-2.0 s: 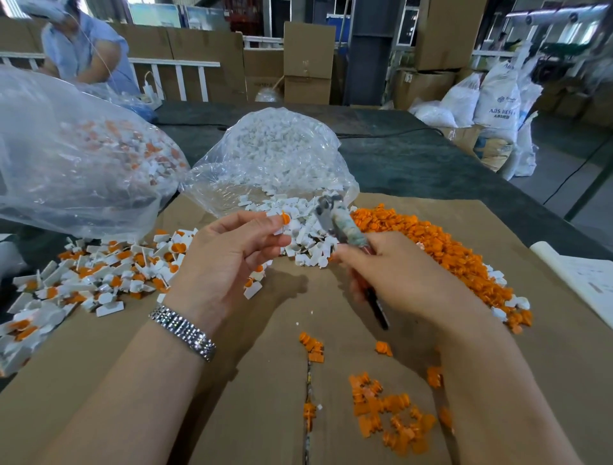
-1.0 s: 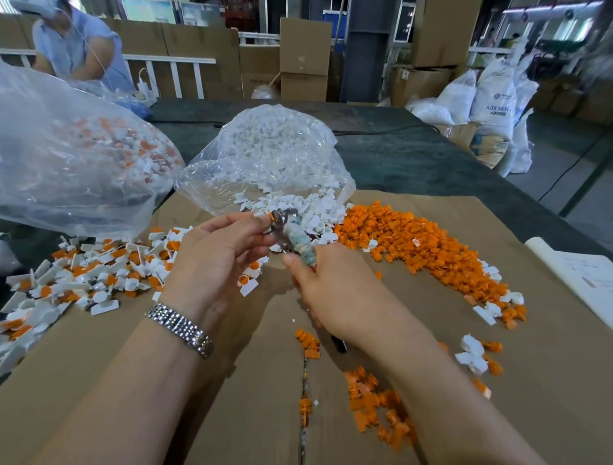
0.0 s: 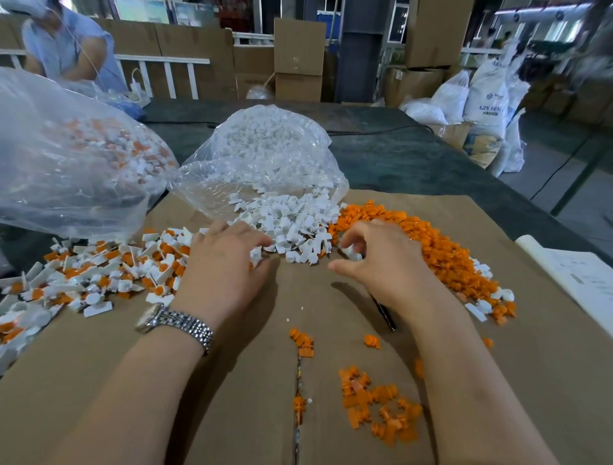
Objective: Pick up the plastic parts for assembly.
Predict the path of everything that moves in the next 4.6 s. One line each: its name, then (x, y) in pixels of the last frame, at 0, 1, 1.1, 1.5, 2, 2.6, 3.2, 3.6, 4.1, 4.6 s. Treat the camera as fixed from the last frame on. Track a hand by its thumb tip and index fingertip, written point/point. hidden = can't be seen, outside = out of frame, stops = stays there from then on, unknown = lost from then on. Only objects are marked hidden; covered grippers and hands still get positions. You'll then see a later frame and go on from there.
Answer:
white plastic part: (257, 253) (291, 237) (294, 237) (297, 240) (298, 240) (287, 230) (287, 225) (286, 225) (286, 225) (274, 219)
orange plastic part: (306, 350) (316, 230) (312, 229) (306, 233) (303, 230) (300, 227) (298, 229) (294, 226) (292, 227) (280, 219)
left hand: (272, 251)/(271, 238) (285, 239)/(292, 228) (286, 243)/(295, 229) (289, 234)/(301, 231) (287, 234)/(306, 235) (283, 231)/(303, 240) (289, 227)/(286, 236) (286, 226)/(288, 233) (286, 227)/(287, 230) (277, 217)/(278, 221)
right hand: (321, 265)/(338, 249) (319, 232)/(318, 224) (319, 230)/(312, 218) (309, 239)/(307, 220) (309, 231)/(304, 217) (299, 242)/(295, 213) (294, 241)/(298, 220) (295, 237)/(295, 219) (294, 241)/(291, 216) (352, 272)/(376, 271)

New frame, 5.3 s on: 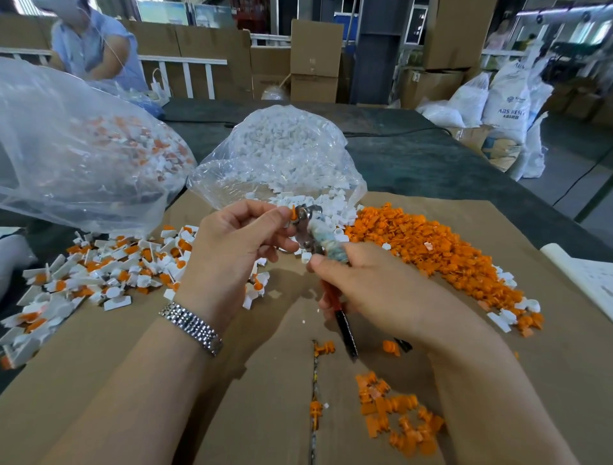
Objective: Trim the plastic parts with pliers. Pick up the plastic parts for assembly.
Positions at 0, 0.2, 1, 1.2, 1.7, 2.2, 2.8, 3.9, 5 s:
pliers with taped handle: (332, 251) (327, 253) (323, 255) (324, 256) (375, 223) (367, 263) (453, 297) stops
orange plastic part: (325, 348) (325, 348) (325, 348) (325, 348) (325, 348) (325, 348) (325, 348) (341, 218) (324, 225)
left hand: (285, 211)/(286, 217) (284, 213)/(285, 220) (280, 213)/(280, 220) (283, 213)/(281, 222) (277, 204)/(284, 218) (232, 215)/(233, 224) (268, 253)/(268, 254) (310, 242)/(322, 227) (309, 236)/(318, 221)
right hand: (311, 253)/(313, 275) (304, 251)/(315, 280) (297, 250)/(302, 281) (293, 248)/(309, 281) (353, 218)/(359, 252) (351, 273)/(383, 255) (368, 255)/(369, 250) (349, 219)/(349, 216) (324, 234)/(322, 215)

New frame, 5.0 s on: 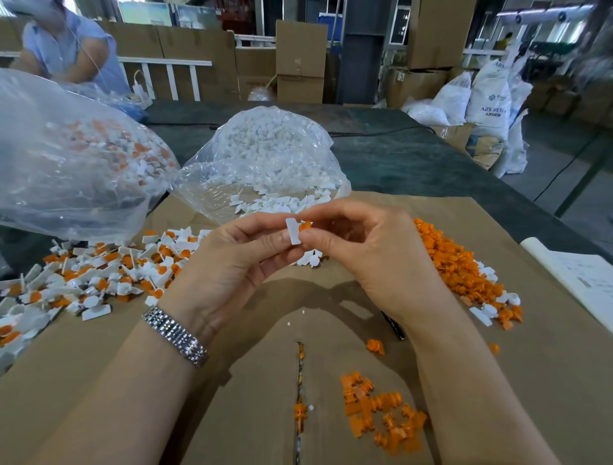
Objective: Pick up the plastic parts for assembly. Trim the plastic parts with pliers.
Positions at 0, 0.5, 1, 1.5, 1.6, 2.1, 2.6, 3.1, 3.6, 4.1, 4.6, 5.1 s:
pliers with taped handle: (391, 322) (391, 322) (391, 322) (391, 322) (391, 322) (364, 274) (319, 253) (303, 253) (319, 240) (372, 251) (430, 271) (430, 271)
white plastic part: (293, 231) (292, 229) (290, 228) (288, 227) (287, 227) (280, 226) (268, 212) (266, 216) (255, 215) hidden hidden hidden
orange plastic part: (305, 226) (304, 227) (299, 231) (297, 232) (297, 232) (288, 226) (274, 211) (272, 215) (262, 216) hidden hidden hidden
left hand: (290, 238)/(300, 222) (285, 235)/(291, 224) (291, 232)/(294, 231) (290, 237)/(292, 235) (290, 238)/(292, 236) (283, 227)/(280, 225) (269, 212)/(265, 212) (267, 218)/(265, 221) (250, 214)/(255, 215) (222, 227)/(221, 214) (288, 260)/(298, 248) (280, 256)/(283, 254)
right hand: (305, 235)/(302, 216) (298, 242)/(298, 218) (296, 242)/(299, 223) (296, 241)/(297, 227) (296, 241)/(297, 227) (355, 287)/(387, 274) (304, 258)/(305, 279) (281, 248)/(301, 280) (303, 237)/(325, 267) (357, 260)/(390, 237) (361, 260)/(350, 255) (346, 241)/(346, 240)

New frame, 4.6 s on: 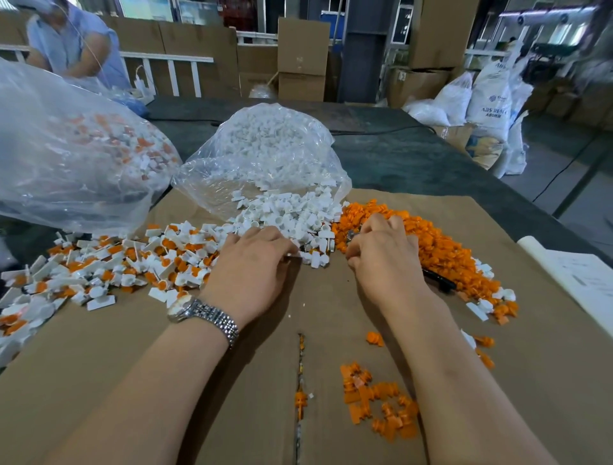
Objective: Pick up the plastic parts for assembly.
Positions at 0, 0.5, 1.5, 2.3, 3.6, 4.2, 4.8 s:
pliers with taped handle: (426, 275) (426, 275) (426, 275) (426, 275) (426, 275) (370, 244) (352, 273)
white plastic part: (292, 254) (292, 248) (292, 234) (291, 230) (292, 231) (283, 223) (277, 219)
orange plastic part: hidden hidden (309, 229) (303, 228) (300, 232) (290, 223) (283, 218)
left hand: (289, 254)/(299, 243) (281, 251)/(284, 248) (287, 238)/(297, 224) (291, 234)/(304, 221) (296, 235)/(288, 235) (286, 227)/(279, 222) (280, 219)/(279, 218)
right hand: (360, 256)/(350, 251) (346, 237)/(346, 236) (320, 227)/(317, 222) (300, 240)/(298, 220) (300, 242)/(301, 230) (361, 249)/(380, 232) (344, 255)/(383, 253)

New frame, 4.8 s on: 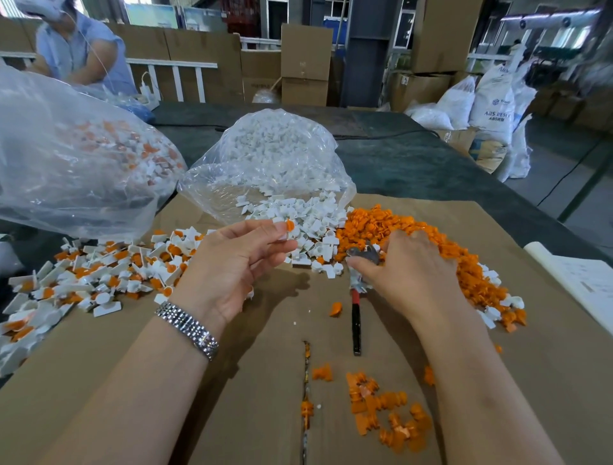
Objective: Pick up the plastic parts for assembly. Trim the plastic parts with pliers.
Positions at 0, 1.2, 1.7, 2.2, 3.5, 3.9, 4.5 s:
pliers with taped handle: (358, 280) (326, 258) (322, 260) (324, 263) (441, 301) stops
white plastic part: hidden hidden hidden hidden hidden (292, 273) (301, 231)
orange plastic part: (336, 309) (336, 309) (336, 309) hidden (335, 311) (331, 281) (324, 229)
left hand: (287, 226)/(284, 225) (285, 227)/(281, 227) (283, 232)/(278, 234) (284, 234)/(279, 236) (300, 268)/(317, 249) (295, 272)/(307, 263) (299, 237)/(311, 225)
right hand: (349, 262)/(388, 259) (303, 261)/(321, 285) (297, 262)/(318, 286) (293, 258)/(318, 295) (330, 321)/(316, 311) (326, 284)/(318, 279) (329, 226)/(329, 226)

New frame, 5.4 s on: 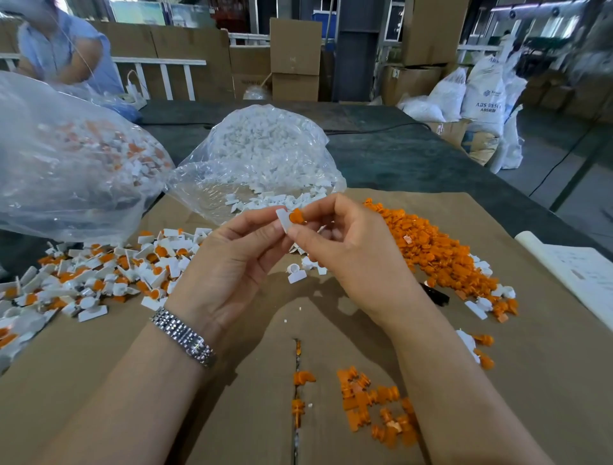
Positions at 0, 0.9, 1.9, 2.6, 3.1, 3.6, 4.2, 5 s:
pliers with taped handle: (431, 293) (431, 293) (352, 269) (300, 255) (294, 260) (364, 242) (406, 289) (406, 289)
white plastic part: (284, 220) (282, 223) (275, 225) (267, 219) (266, 222) hidden hidden hidden
orange plastic part: (297, 217) (293, 226) (283, 227) (273, 219) (272, 222) hidden hidden hidden
left hand: (282, 227)/(287, 213) (288, 236)/(288, 229) (282, 230)/(278, 223) (274, 222)/(267, 218) (271, 228)/(264, 226) (227, 232)/(234, 225) (290, 268)/(304, 260) (285, 238)/(294, 235)
right hand: (289, 228)/(298, 220) (298, 234)/(292, 215) (349, 275)/(375, 277) (289, 255)/(309, 282) (279, 250)/(306, 277) (356, 245)/(375, 244) (343, 251)/(331, 241) (313, 225)/(305, 220)

